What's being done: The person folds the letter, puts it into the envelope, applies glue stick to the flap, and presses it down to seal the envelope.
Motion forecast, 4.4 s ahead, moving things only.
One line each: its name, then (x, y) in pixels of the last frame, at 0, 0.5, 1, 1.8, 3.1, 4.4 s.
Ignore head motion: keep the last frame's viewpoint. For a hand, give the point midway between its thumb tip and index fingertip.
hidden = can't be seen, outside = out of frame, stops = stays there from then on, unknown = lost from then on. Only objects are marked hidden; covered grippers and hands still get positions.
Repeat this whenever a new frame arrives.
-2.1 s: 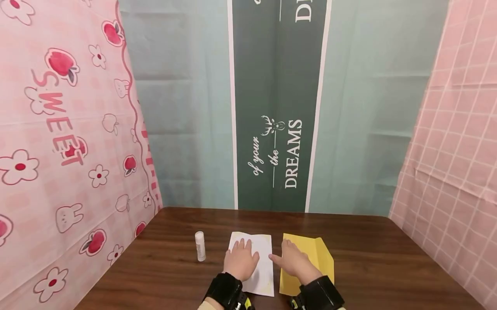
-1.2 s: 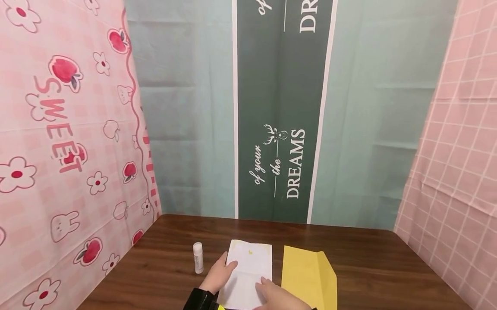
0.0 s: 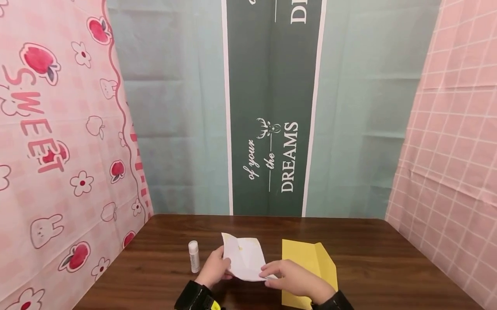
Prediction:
white letter paper: (246, 260) (256, 253) (261, 261) (257, 271) (254, 248) (254, 279)
left hand: (235, 260) (243, 254) (249, 247) (248, 242) (236, 242) (238, 295)
right hand: (267, 289) (270, 265) (273, 255) (269, 258) (279, 259) (276, 301)

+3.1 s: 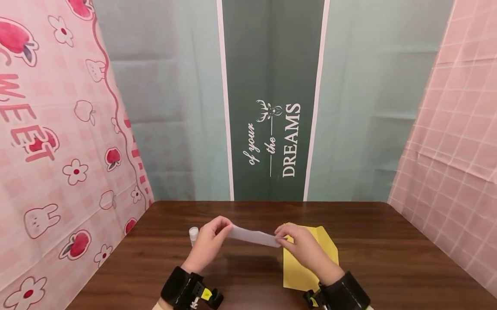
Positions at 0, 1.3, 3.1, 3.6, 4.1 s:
white letter paper: (256, 237) (256, 266) stops
left hand: (237, 230) (240, 282) (260, 262) stops
right hand: (281, 247) (278, 287) (261, 264) unknown

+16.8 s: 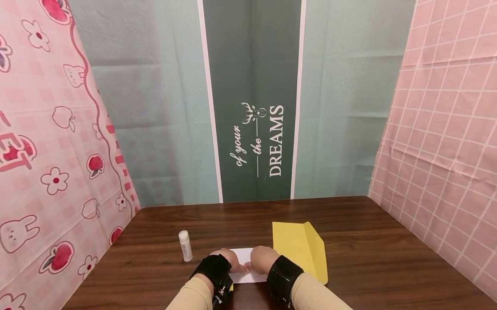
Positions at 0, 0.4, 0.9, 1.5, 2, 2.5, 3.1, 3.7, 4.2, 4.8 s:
right hand: (258, 269) (257, 269) (257, 269) (257, 269) (257, 270) (257, 269) (257, 269) (259, 269) (260, 268) (265, 261)

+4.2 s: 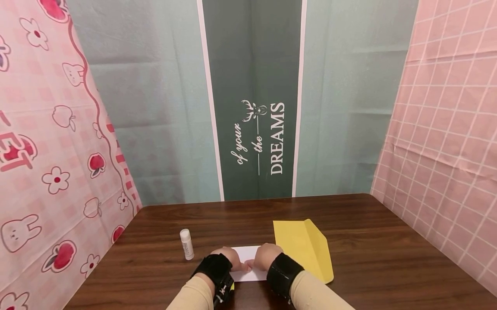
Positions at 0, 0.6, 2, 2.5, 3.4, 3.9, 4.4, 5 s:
white letter paper: (248, 263) (251, 263) (244, 227) (246, 236) (252, 248) (249, 245) (247, 259) (250, 261)
left hand: (245, 271) (245, 271) (229, 228) (243, 231) (247, 235) (241, 236) (232, 270) (242, 272)
right hand: (261, 266) (266, 260) (258, 230) (254, 244) (260, 244) (264, 247) (266, 269) (262, 268)

